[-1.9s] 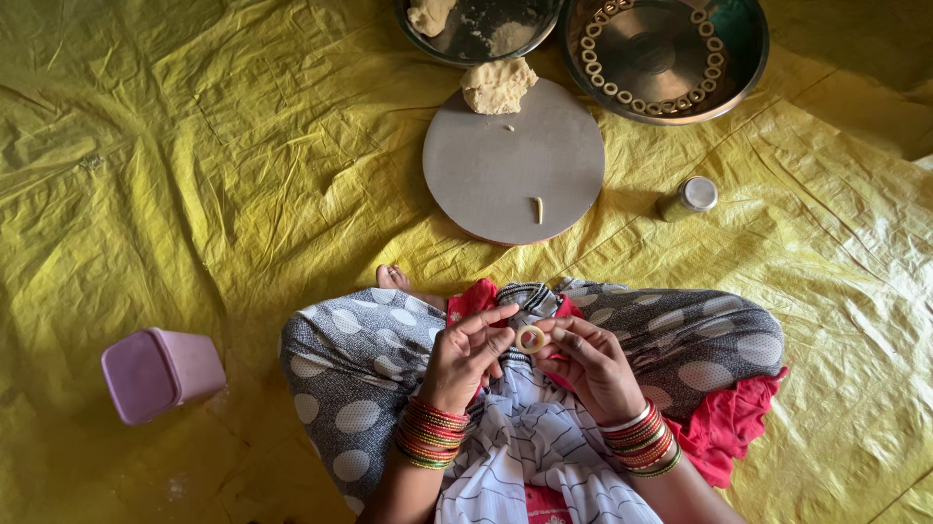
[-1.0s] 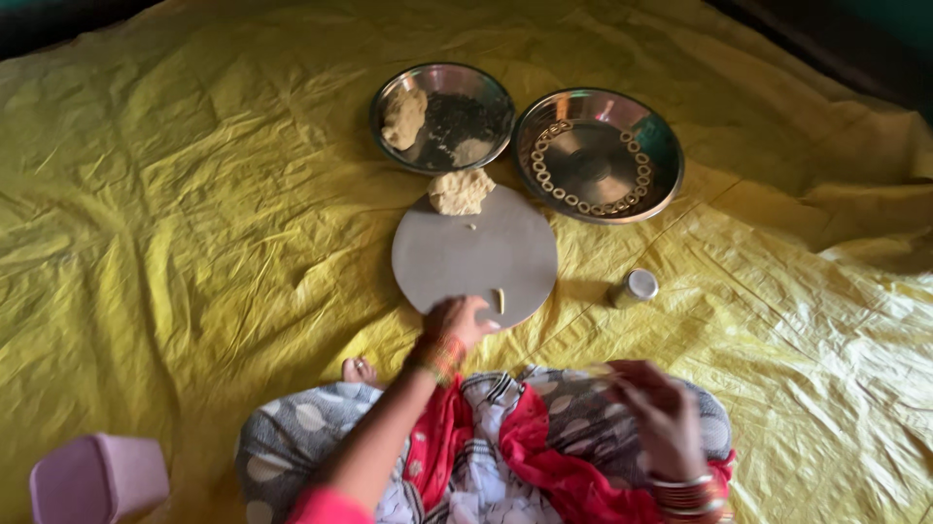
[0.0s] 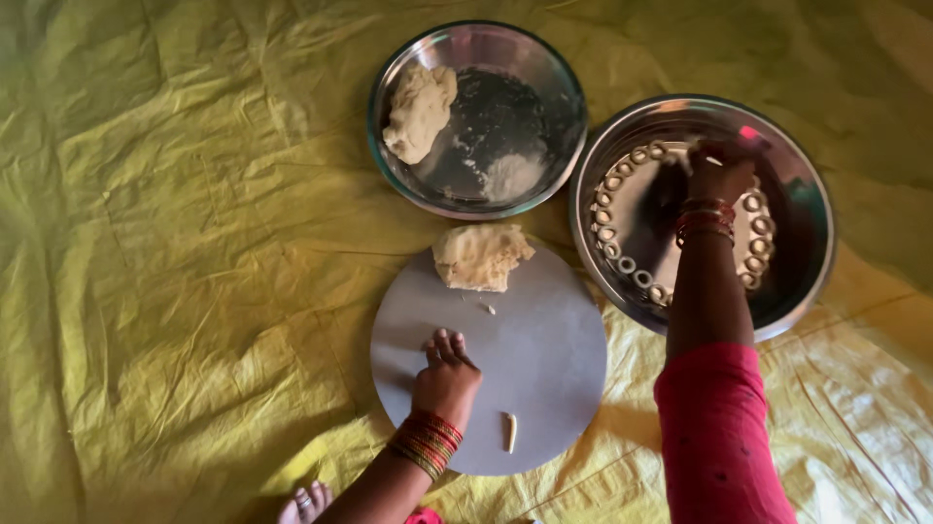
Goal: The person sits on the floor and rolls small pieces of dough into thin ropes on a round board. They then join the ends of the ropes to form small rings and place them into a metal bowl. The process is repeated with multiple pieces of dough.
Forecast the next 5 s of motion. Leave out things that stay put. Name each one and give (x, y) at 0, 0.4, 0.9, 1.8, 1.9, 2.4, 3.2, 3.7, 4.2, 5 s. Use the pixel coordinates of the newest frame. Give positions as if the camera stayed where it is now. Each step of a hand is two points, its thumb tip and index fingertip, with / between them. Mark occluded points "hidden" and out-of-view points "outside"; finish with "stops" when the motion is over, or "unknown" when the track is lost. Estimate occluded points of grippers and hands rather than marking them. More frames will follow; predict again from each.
small dough ring: (713, 159) (705, 156) (772, 170) stops
short dough scrap: (510, 432) (510, 432) (510, 432) (510, 432) (510, 432) (519, 395) (533, 378) (533, 378) hidden hidden
rolled dough rope: hidden hidden hidden hidden hidden hidden hidden (546, 348) (531, 368) (517, 366)
left hand: (450, 359)/(447, 331) (450, 362)/(452, 330) (447, 360)/(447, 332) (473, 360)/(477, 344) (464, 356)/(463, 333) (441, 334)/(421, 319) (444, 366)/(435, 326) (448, 347)/(430, 319) (439, 325)/(419, 317) (440, 329)/(416, 319)
right hand: (703, 144)/(705, 142) (703, 159)/(719, 132) (690, 167)/(735, 129) (525, 371)/(522, 369) (529, 401)/(527, 400) (516, 399)/(511, 387) (518, 262)/(526, 241) (552, 356)/(554, 324) (541, 390)/(537, 366) (531, 362)/(515, 347)

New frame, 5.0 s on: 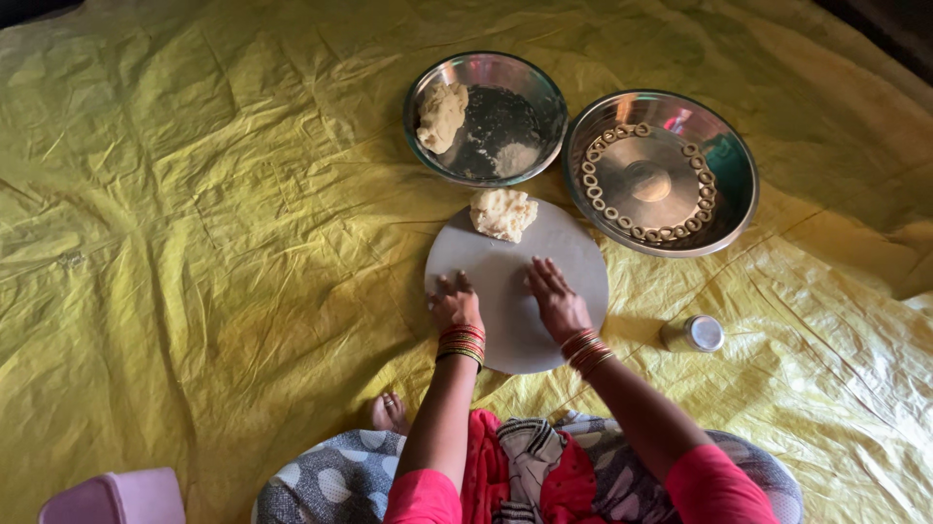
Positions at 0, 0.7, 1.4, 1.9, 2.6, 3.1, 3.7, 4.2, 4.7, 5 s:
small dough ring: (690, 150) (690, 150) (690, 150) (690, 150) (690, 150) (655, 137) (676, 152) (706, 175) stops
rolled dough rope: (529, 284) hidden hidden hidden (520, 267) (520, 267) (520, 267) (512, 284) (510, 315) (508, 314)
left hand: (461, 279)/(439, 277) (459, 296)/(458, 268) (478, 328)/(461, 278) (464, 291)/(455, 273) (464, 342)/(453, 262) (461, 343)/(453, 259) (463, 347)/(454, 264) (463, 342)/(453, 293) (478, 371)/(475, 352) (400, 491)/(398, 468)
right hand: (539, 281)/(526, 270) (523, 230)/(569, 205) (504, 264)/(546, 238) (500, 264)/(546, 232) (646, 155)/(658, 146) (651, 136)/(657, 120) (641, 144)/(655, 124) (517, 296)/(517, 275) (491, 334)/(531, 295) (513, 329)/(514, 300)

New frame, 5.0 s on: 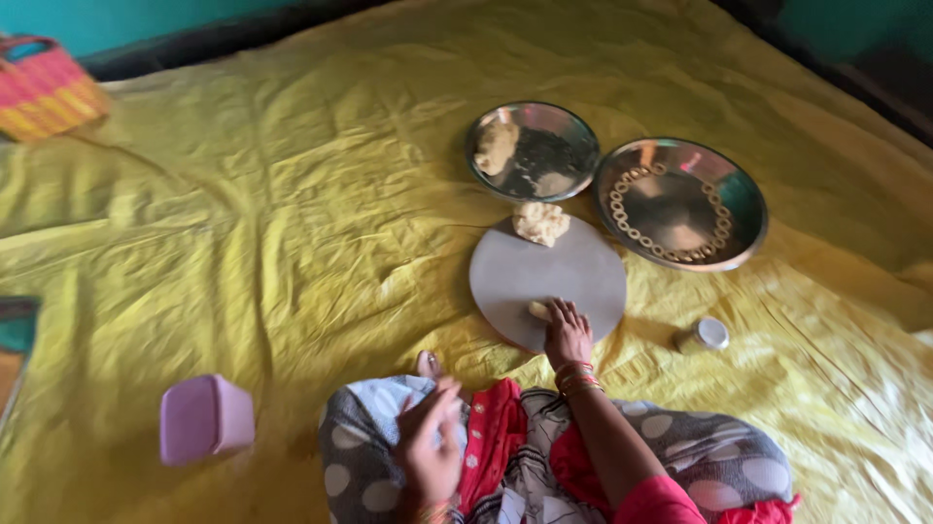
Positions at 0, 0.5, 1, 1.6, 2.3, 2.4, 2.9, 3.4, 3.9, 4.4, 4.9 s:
rolled dough rope: (544, 311) (577, 317) (593, 323) (601, 326) outside outside outside (719, 364) (577, 309) stops
left hand: (452, 407)/(453, 389) outside/(255, 515) (309, 481)/(318, 456) outside (574, 442)/(573, 427) (586, 423)/(584, 410) (531, 413)/(531, 402) (374, 409)/(375, 395) (550, 416)/(565, 403) (646, 425)/(658, 417) (646, 423)/(625, 414)
right hand: (548, 325)/(550, 300) (568, 317)/(580, 300) (586, 295)/(579, 301) (600, 296)/(586, 304) outside outside outside (735, 361)/(696, 352) (603, 326)/(607, 316) outside (925, 471)/(919, 460)

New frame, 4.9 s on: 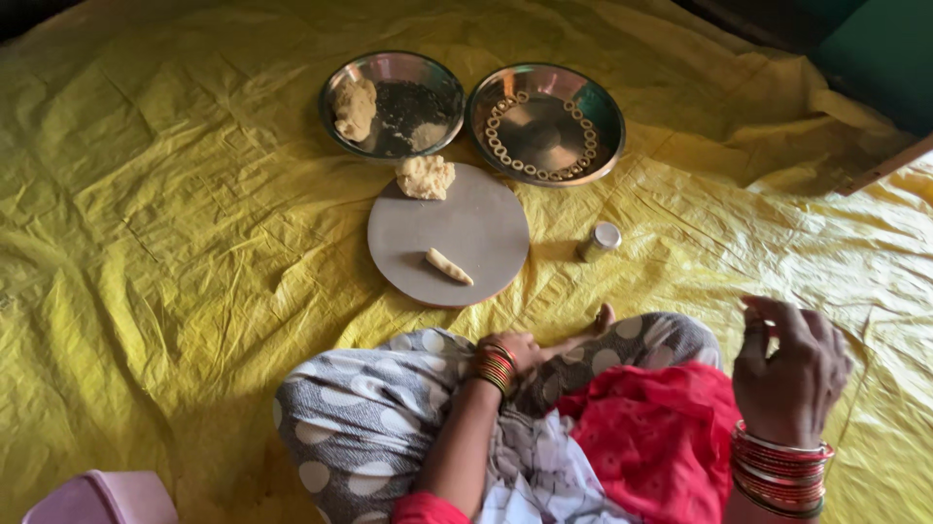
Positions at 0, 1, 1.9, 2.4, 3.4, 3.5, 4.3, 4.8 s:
rolled dough rope: (449, 266) (460, 256) (447, 286) (457, 275) (469, 270) (480, 257) (457, 253) hidden
small dough bit: hidden hidden hidden hidden (448, 273) (428, 254) hidden hidden
left hand: (544, 348)/(525, 347) (386, 270)/(366, 256) (388, 278)/(359, 244) (392, 281)/(361, 248) (444, 277)/(449, 267) (421, 264)/(426, 250) (435, 205)/(416, 177) (390, 263)/(369, 249)
right hand: (748, 307)/(742, 300) (473, 277)/(464, 263) (397, 307)/(426, 258) (402, 274)/(436, 231) (475, 268)/(472, 274) (481, 261)/(476, 266) (455, 269)/(453, 255) (428, 293)/(455, 253)

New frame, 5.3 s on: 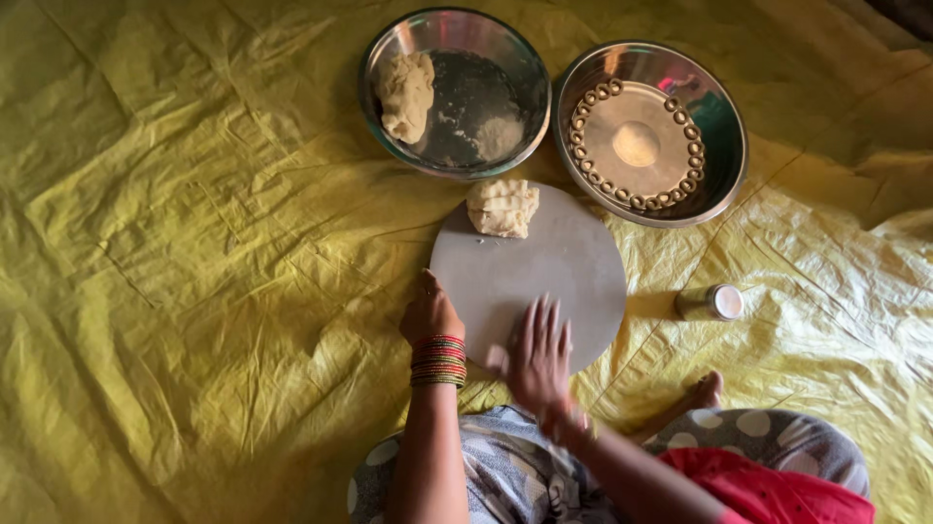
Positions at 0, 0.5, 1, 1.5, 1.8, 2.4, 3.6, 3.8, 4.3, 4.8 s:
rolled dough rope: hidden hidden hidden (537, 331) (552, 329) (585, 328) (581, 342) (581, 349) (551, 337) (547, 351)
left hand: (443, 305)/(420, 265) (443, 306)/(423, 268) (457, 323)/(430, 281) (463, 320)/(434, 279) (443, 295)/(433, 279) (441, 289)/(435, 274) (446, 289)/(438, 273) (444, 289)/(438, 278) (463, 315)/(436, 276) (520, 334)/(516, 326)
right hand: (497, 346)/(537, 301) (501, 319)/(544, 270) (522, 273)/(574, 237) (544, 334)/(536, 327) (556, 325)/(563, 293) (510, 286)/(558, 243) (502, 305)/(547, 261) (494, 333)/(535, 277) (494, 337)/(532, 283) (566, 377)/(577, 363)

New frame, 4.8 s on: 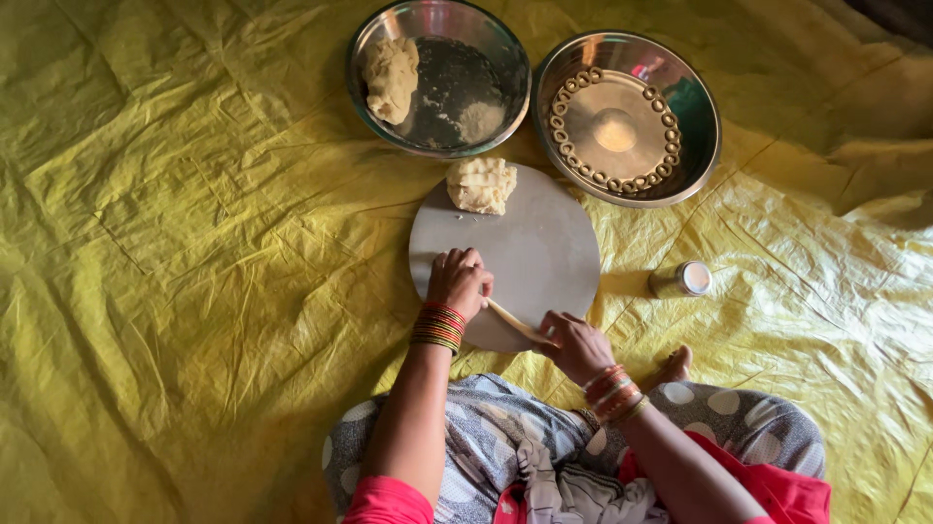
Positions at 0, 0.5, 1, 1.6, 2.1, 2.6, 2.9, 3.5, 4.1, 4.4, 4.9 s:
rolled dough rope: (513, 322) (490, 300) (482, 315) (493, 285) (493, 277) (497, 276) (524, 237) (521, 282) (528, 286) (524, 296) hidden
curved dough strip: hidden hidden hidden hidden hidden hidden hidden hidden (504, 269) (449, 250) (470, 219)
left hand: (487, 304)/(482, 296) (454, 266)/(446, 243) (438, 283)/(416, 225) (431, 271)/(416, 223) (429, 268)/(414, 222) (435, 278)/(415, 223) (431, 265)/(417, 222) (504, 277)/(526, 243) (498, 264)/(501, 268) (432, 223)/(428, 220) (448, 220)/(434, 199)
right hand: (531, 346)/(542, 334) (491, 301)/(518, 246) (471, 314)/(500, 258) (482, 261)/(522, 214) (483, 246)/(526, 202) (490, 241)/(527, 197) (545, 250)/(557, 223) (526, 278)/(534, 259) (532, 286)/(528, 287) (525, 297)/(527, 284) (484, 305)/(519, 251)

